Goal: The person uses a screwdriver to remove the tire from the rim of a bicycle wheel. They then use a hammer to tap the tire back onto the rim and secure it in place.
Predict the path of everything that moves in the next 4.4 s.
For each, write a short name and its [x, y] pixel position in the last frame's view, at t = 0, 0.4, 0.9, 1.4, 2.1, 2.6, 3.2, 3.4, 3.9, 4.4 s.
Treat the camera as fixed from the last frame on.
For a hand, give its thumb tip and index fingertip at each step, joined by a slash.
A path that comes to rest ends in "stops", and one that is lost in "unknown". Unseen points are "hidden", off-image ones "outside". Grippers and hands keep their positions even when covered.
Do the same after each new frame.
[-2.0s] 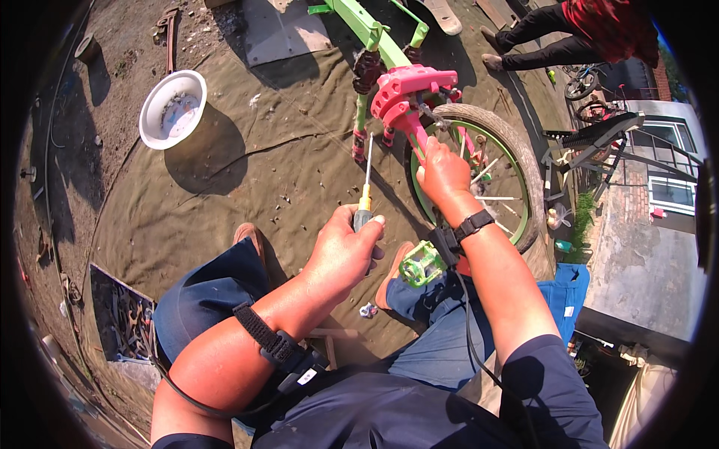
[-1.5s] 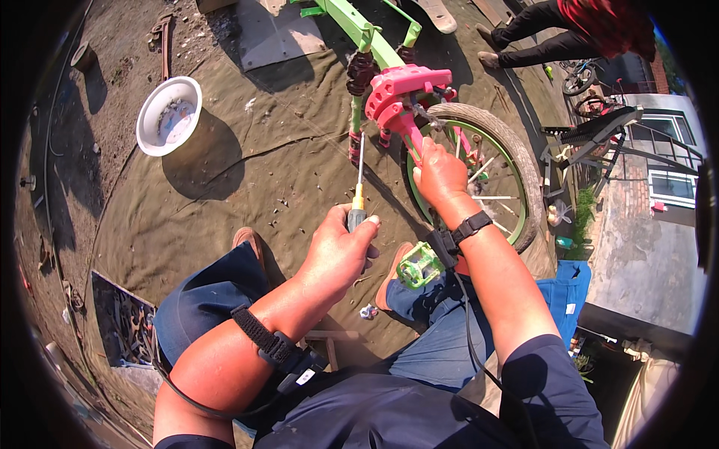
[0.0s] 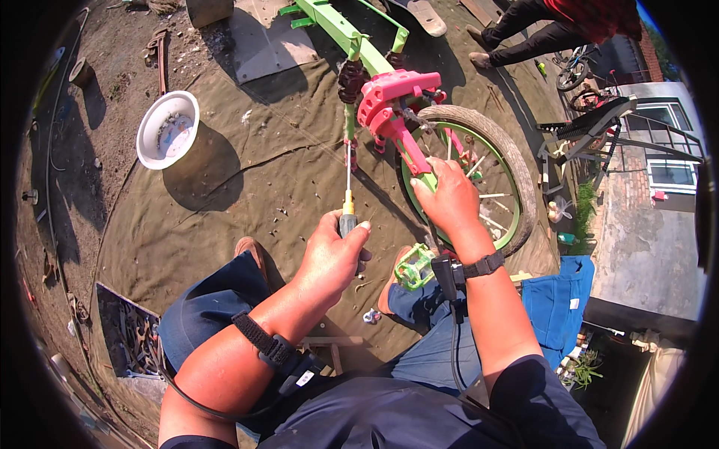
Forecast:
right hand: [419, 184]/[431, 162] [416, 173]/[425, 155] [402, 146]/[402, 127] [400, 135]/[399, 122] [396, 113]/[393, 101] [419, 117]/[421, 115] [411, 119]/[405, 117] [406, 119]/[402, 119] [407, 119]/[405, 119] [410, 112]/[412, 108]

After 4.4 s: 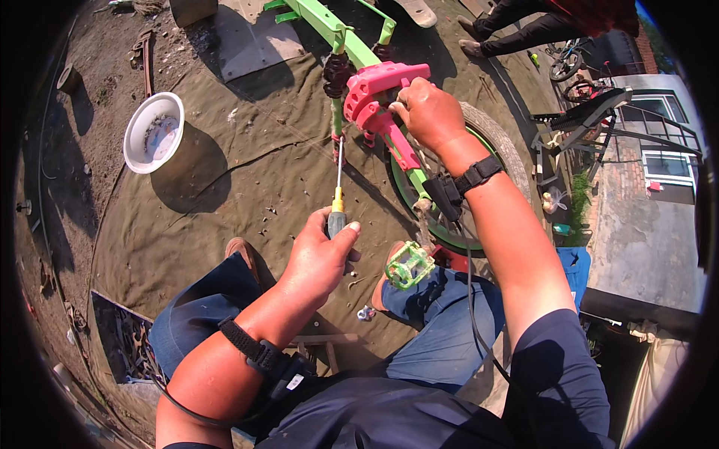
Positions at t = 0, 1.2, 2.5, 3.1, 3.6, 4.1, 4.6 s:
screwdriver with grey and yellow handle: [338, 199] [340, 197] [334, 195] [318, 202] [310, 205] [330, 212] [336, 228]
left hand: [358, 225]/[345, 216] [360, 224]/[346, 215] [355, 222]/[340, 212] [342, 227]/[330, 219] [333, 229]/[324, 222] [350, 241]/[339, 225] [358, 249]/[345, 242]
right hand: [399, 105]/[401, 102] [389, 99]/[395, 97] [396, 189]/[395, 204] [364, 265]/[363, 260] [344, 269]/[352, 269] [370, 254]/[374, 252] [440, 220]/[437, 224]

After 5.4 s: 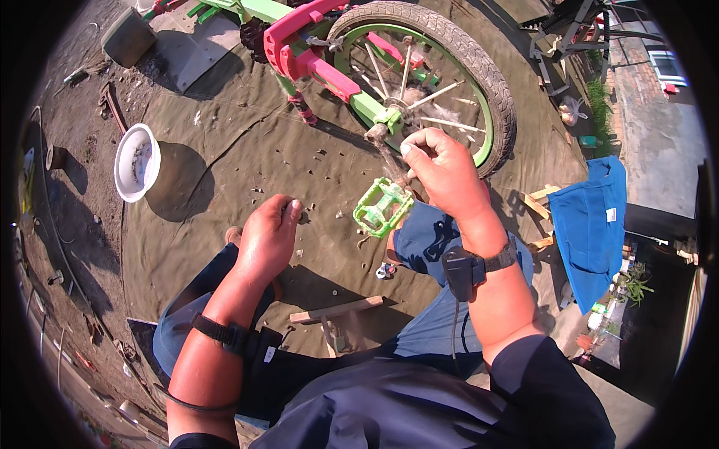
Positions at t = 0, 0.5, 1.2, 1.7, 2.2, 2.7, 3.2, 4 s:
screwdriver with grey and yellow handle: [304, 228] [306, 249] stops
right hand: [404, 150]/[403, 147] [403, 157]/[405, 151] [488, 96]/[507, 71] [484, 92]/[497, 69] [488, 80]/[491, 67] [475, 93]/[497, 67] [482, 84]/[497, 70] [481, 83]/[494, 70]

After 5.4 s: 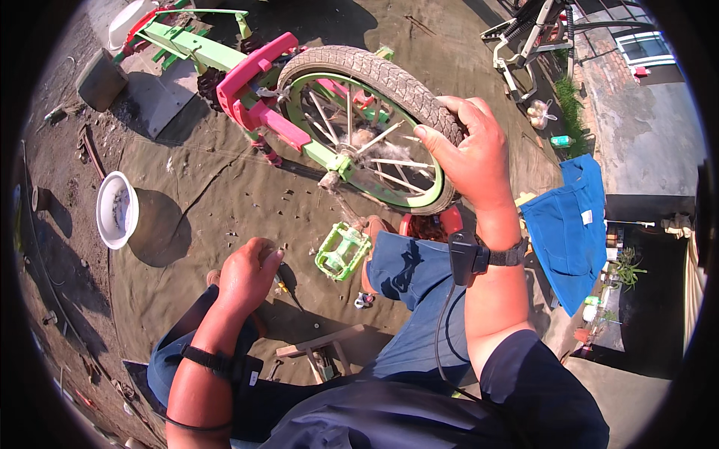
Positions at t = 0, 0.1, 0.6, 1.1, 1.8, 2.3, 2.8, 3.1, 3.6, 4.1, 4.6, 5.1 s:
screwdriver with grey and yellow handle: [283, 286] [283, 286] [283, 286] [283, 286] [283, 286] [278, 280] [275, 287] [238, 259] [371, 192] [417, 139] [392, 137] [360, 164]
green-rimmed tricycle wheel with tire: [371, 132] [368, 132] [367, 132] [369, 136] [369, 131] [367, 120] [374, 119] [384, 125] [387, 133] [384, 135] [382, 136] [377, 136]
left hand: [279, 256]/[268, 250] [279, 256]/[268, 250] [281, 256]/[269, 249] [268, 268]/[257, 260] [269, 296]/[273, 291] [261, 294]/[261, 291] [265, 300]/[268, 290] [209, 271]/[218, 268] [305, 250]/[289, 202] [348, 174]/[332, 128] [329, 161]/[317, 132] [313, 191]/[304, 167]
right hand: [424, 132]/[440, 105] [424, 136]/[442, 107] [423, 137]/[443, 106] [432, 117]/[443, 99] [446, 129]/[459, 105] [438, 137]/[451, 110] [428, 122]/[438, 106] [425, 116]/[431, 104] [421, 112]/[424, 102] stops

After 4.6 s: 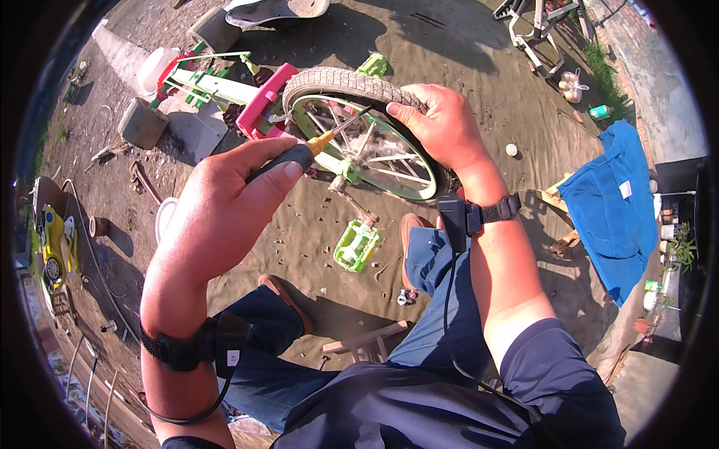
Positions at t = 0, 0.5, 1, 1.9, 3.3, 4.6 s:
screwdriver with grey and yellow handle: [318, 144] [310, 168] [312, 148] [334, 141] [336, 138] [293, 224]
left hand: [288, 170]/[289, 149] [291, 194]/[294, 177] [283, 186]/[291, 142] [314, 168]/[314, 135] [300, 159]/[302, 134] [305, 245]/[301, 228]

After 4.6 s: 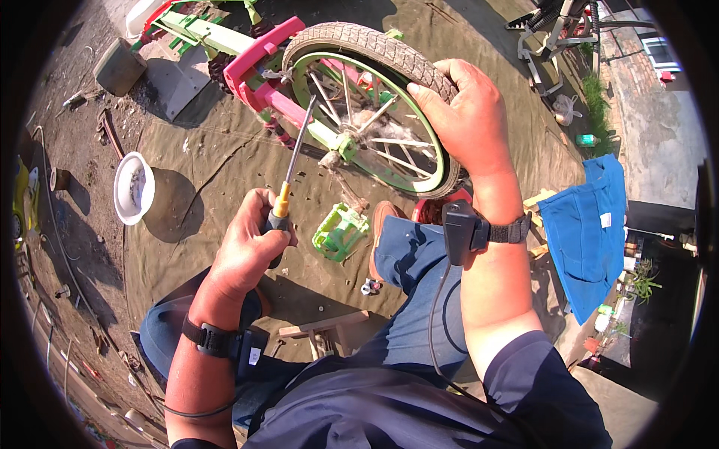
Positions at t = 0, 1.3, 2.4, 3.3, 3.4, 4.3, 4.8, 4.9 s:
screwdriver with grey and yellow handle: [282, 202] [321, 92] [328, 94] [329, 102] [324, 100] [338, 104] [332, 107] [333, 108]
left hand: [286, 227]/[282, 205] [354, 71]/[351, 70] [346, 67]/[346, 67] [341, 78]/[338, 78] [340, 74]/[348, 74] [351, 82]/[349, 84] [343, 82]/[345, 84] [344, 87]/[345, 87]
right hand: [415, 89]/[433, 75] [413, 94]/[433, 79] [416, 105]/[437, 90] [411, 109]/[431, 91] [411, 111]/[430, 92] [415, 114]/[435, 91] [410, 114]/[430, 93] [408, 114]/[428, 91]

